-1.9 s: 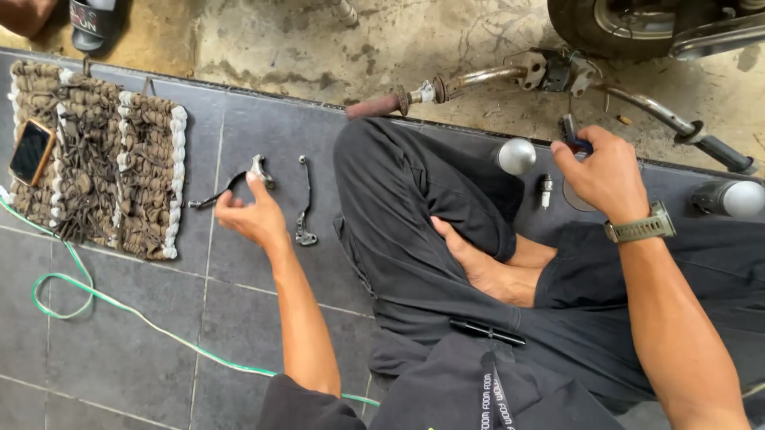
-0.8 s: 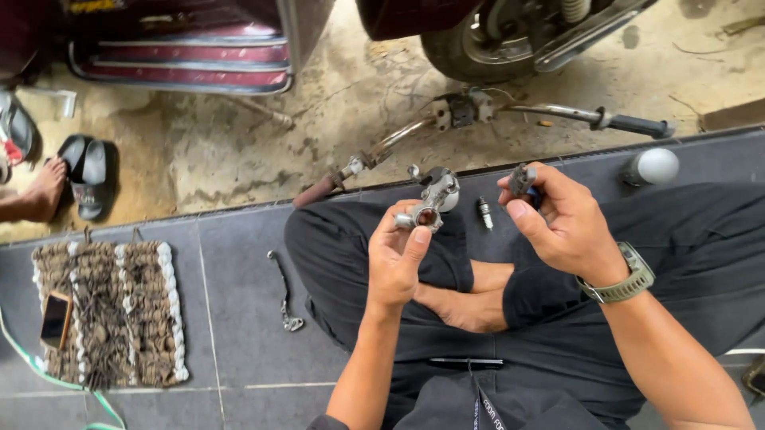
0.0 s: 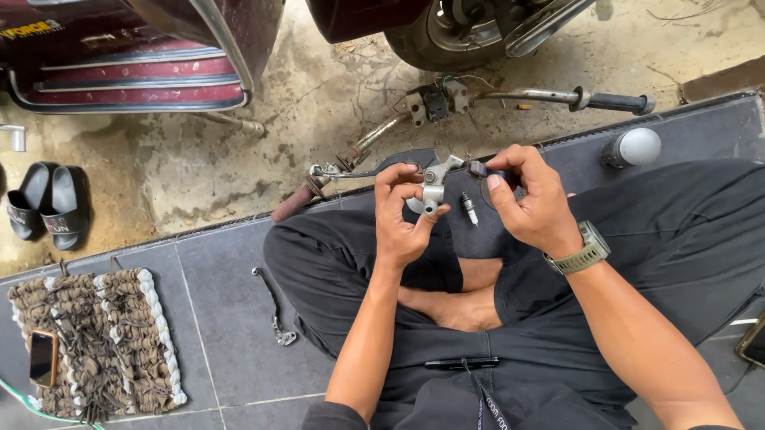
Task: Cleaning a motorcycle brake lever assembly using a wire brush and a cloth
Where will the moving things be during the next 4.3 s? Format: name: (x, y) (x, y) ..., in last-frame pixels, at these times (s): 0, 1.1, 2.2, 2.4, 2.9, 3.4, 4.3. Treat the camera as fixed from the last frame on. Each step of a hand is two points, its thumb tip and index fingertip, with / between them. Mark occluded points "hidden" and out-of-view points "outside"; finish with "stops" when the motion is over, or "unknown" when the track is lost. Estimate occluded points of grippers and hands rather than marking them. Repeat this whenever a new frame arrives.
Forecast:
black brake lever with silver bracket: (430, 170) (434, 158) (417, 157) (426, 158) (459, 173) (463, 174) (458, 178)
blue-handled wire brush: (500, 174) (458, 178) (485, 164) (490, 157) (488, 160) (510, 168) (494, 200)
left hand: (450, 201)/(423, 201) (445, 195)/(427, 198) (434, 190)/(413, 200) (436, 190)/(419, 199) (465, 201)/(451, 211) (466, 204)/(445, 201) (465, 197)/(447, 173)
right hand: (494, 175)/(491, 162) (456, 174)/(456, 182) (483, 164)/(482, 165) (485, 162)/(487, 143) (472, 167)/(472, 150) (474, 174)/(483, 169) (465, 181)/(480, 188)

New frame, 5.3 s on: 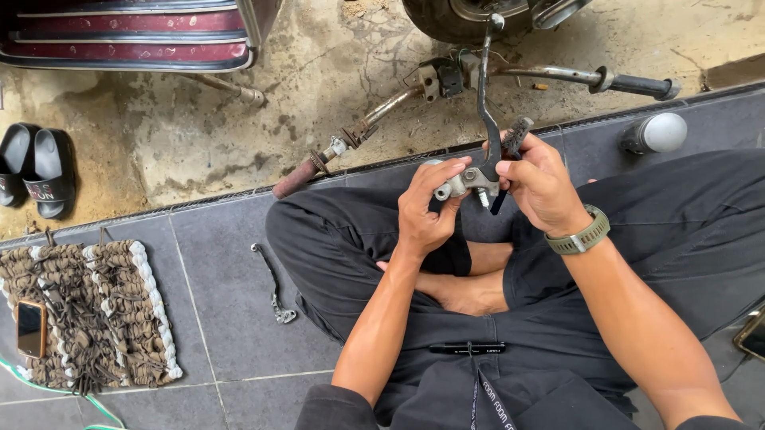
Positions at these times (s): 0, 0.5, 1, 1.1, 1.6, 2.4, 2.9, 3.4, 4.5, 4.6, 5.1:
black brake lever with silver bracket: (486, 171) (471, 177) (461, 190) (459, 189) (459, 187) (458, 187) (461, 177) (477, 164) (486, 157) stops
blue-handled wire brush: (509, 155) (496, 169) (491, 180) (491, 180) (516, 168) (496, 183) (498, 183) (519, 167) (509, 169) stops
left hand: (470, 185)/(463, 163) (462, 199)/(454, 165) (443, 202)/(457, 173) (438, 201)/(452, 175) (435, 197)/(453, 172) (435, 195)/(455, 170) (443, 189)/(457, 162) (445, 176)/(459, 158) (453, 191)/(465, 159) (454, 192)/(463, 160) (468, 189)/(472, 157)
right hand: (501, 166)/(494, 141) (495, 151)/(479, 152) (491, 154)/(472, 168) (489, 156)/(474, 168) (498, 152)/(512, 161) (490, 155)/(465, 146) (491, 152)/(471, 144) (504, 147)/(502, 129) (511, 143)/(488, 126) stops

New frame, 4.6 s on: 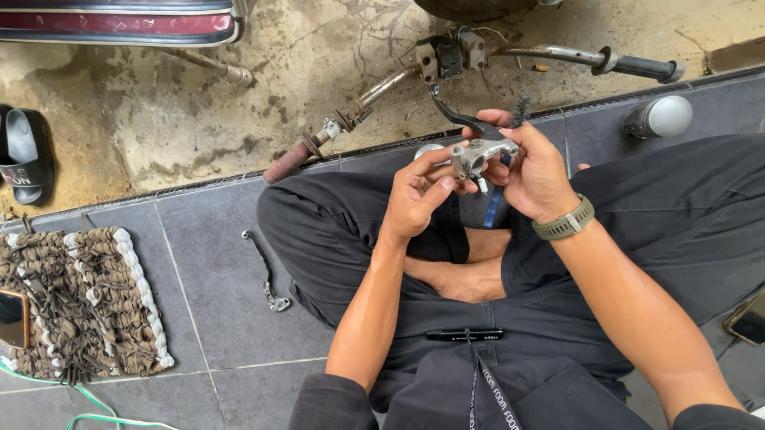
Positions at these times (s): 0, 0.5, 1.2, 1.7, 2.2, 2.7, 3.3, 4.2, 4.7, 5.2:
black brake lever with silver bracket: (484, 143) (489, 142) (489, 138) (485, 139) (485, 139) (487, 141) (489, 143) (502, 137) (513, 144) (514, 147)
blue-handled wire brush: (507, 156) (508, 158) (508, 154) (508, 150) (509, 149) (508, 152) (508, 151) (527, 147) (546, 150) (564, 139)
left hand: (451, 180)/(461, 147) (466, 177)/(470, 144) (469, 175)/(471, 140) (306, 151)/(287, 132) (308, 161)/(295, 145) (313, 166)/(296, 149) (320, 160)/(295, 141) (478, 181)/(479, 142) (480, 170)/(483, 135) (477, 172)/(484, 137)
right hand: (508, 130)/(485, 112) (512, 130)/(489, 110) (515, 116)/(489, 103) (497, 132)/(487, 105) (499, 132)/(485, 106) (499, 133)/(482, 107) (498, 131)/(478, 108) (518, 128)/(495, 105) (539, 115)/(541, 113) (549, 131)/(561, 117)

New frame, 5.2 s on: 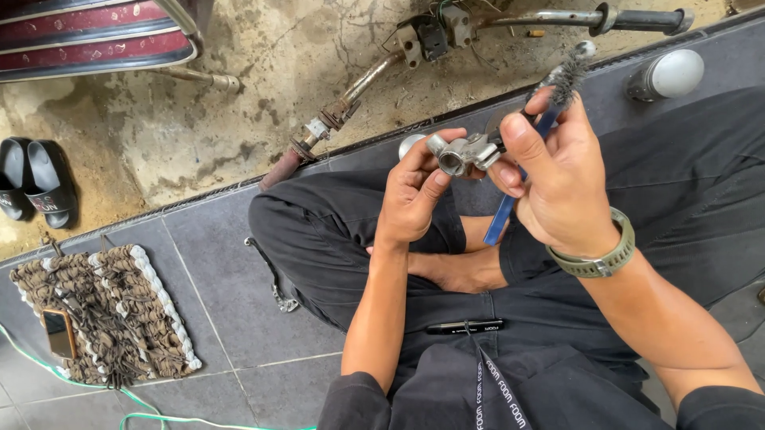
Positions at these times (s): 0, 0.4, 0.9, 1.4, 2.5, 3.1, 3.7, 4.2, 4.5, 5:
black brake lever with silver bracket: (488, 145) (487, 147) (488, 148) (467, 142) (476, 142) (480, 143) (476, 141) (473, 144) (471, 144) (469, 152)
blue-handled wire brush: (538, 134) (543, 137) (533, 132) (505, 150) (500, 155) (500, 156) (528, 133) (523, 140) (519, 141) (509, 135)
left hand: (453, 173)/(459, 134) (454, 176)/(460, 135) (453, 179)/(448, 139) (424, 175)/(431, 130) (470, 187)/(449, 139) (474, 188)/(452, 138) (436, 167)/(433, 116) (433, 170)/(421, 115) (431, 168)/(424, 115) (437, 173)/(418, 128)
right hand: (519, 128)/(534, 109) (509, 143)/(539, 118) (510, 140)/(520, 107) (498, 125)/(488, 119) (517, 106)/(484, 106) (518, 104)/(482, 105) (496, 118)/(510, 101) (479, 132)/(511, 109) (466, 140)/(500, 114) (487, 135)/(498, 112)

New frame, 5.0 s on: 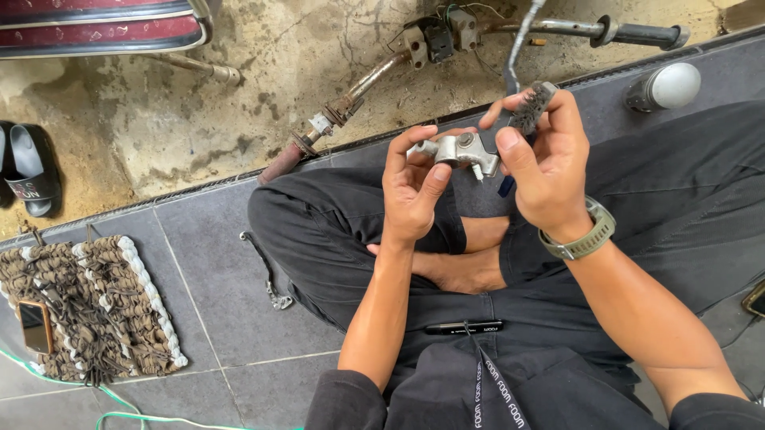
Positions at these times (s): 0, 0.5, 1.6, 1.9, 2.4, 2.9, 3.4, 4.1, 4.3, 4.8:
black brake lever with silver bracket: (483, 146) (484, 147) (474, 154) (471, 156) (460, 148) (456, 149) (456, 143) (442, 139) (437, 139) (432, 142)
blue-handled wire brush: (524, 129) (517, 128) (494, 126) (502, 123) (515, 137) (531, 128) (528, 137) (534, 121) (526, 123) (493, 141)
left hand: (449, 166)/(432, 120) (451, 174)/(444, 157) (473, 174)/(465, 131) (467, 177)/(448, 156) (459, 172)/(438, 165) (456, 171)/(437, 165) (456, 171)/(439, 168) (450, 167)/(428, 164) (453, 167)/(426, 167) (425, 174)/(418, 166)
right hand: (503, 128)/(513, 106) (506, 126)/(512, 99) (491, 136)/(491, 93) (504, 128)/(502, 102) (489, 144)/(482, 147) (495, 137)/(489, 140) (493, 146)/(489, 151) (525, 115)/(510, 110) (513, 120)/(504, 111) (484, 140)/(478, 131)

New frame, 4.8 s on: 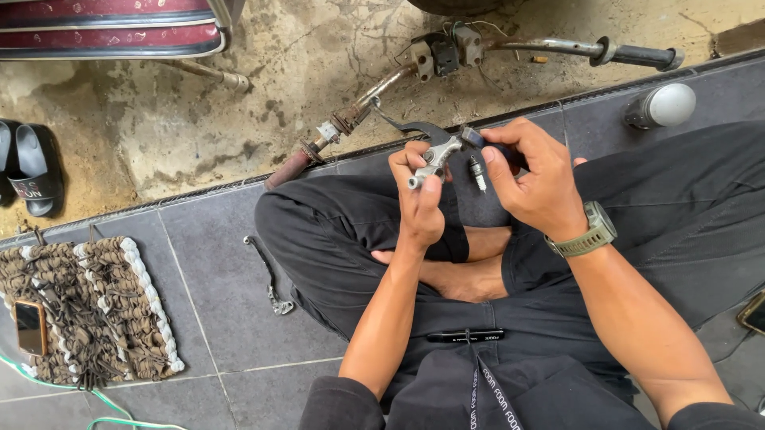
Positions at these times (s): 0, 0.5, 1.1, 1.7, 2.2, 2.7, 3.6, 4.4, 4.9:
blue-handled wire brush: (497, 146) (495, 149) (487, 160) (468, 169) (486, 159) (496, 145) (491, 150) (477, 164) (478, 163)
left hand: (431, 175)/(424, 168) (384, 170)/(416, 162) (395, 169)/(434, 129) (394, 166)/(436, 118) (401, 171)/(438, 121) (441, 186)/(430, 132) (442, 195)/(428, 141) (435, 196)/(401, 135) (423, 161)/(439, 149)
right hand: (488, 145)/(483, 136) (485, 148)/(482, 135) (474, 159)/(472, 144) (465, 165)/(455, 155) (475, 155)/(469, 143) (475, 146)/(473, 143) (472, 152)/(472, 151) (463, 175)/(459, 169) (457, 171)/(456, 170)

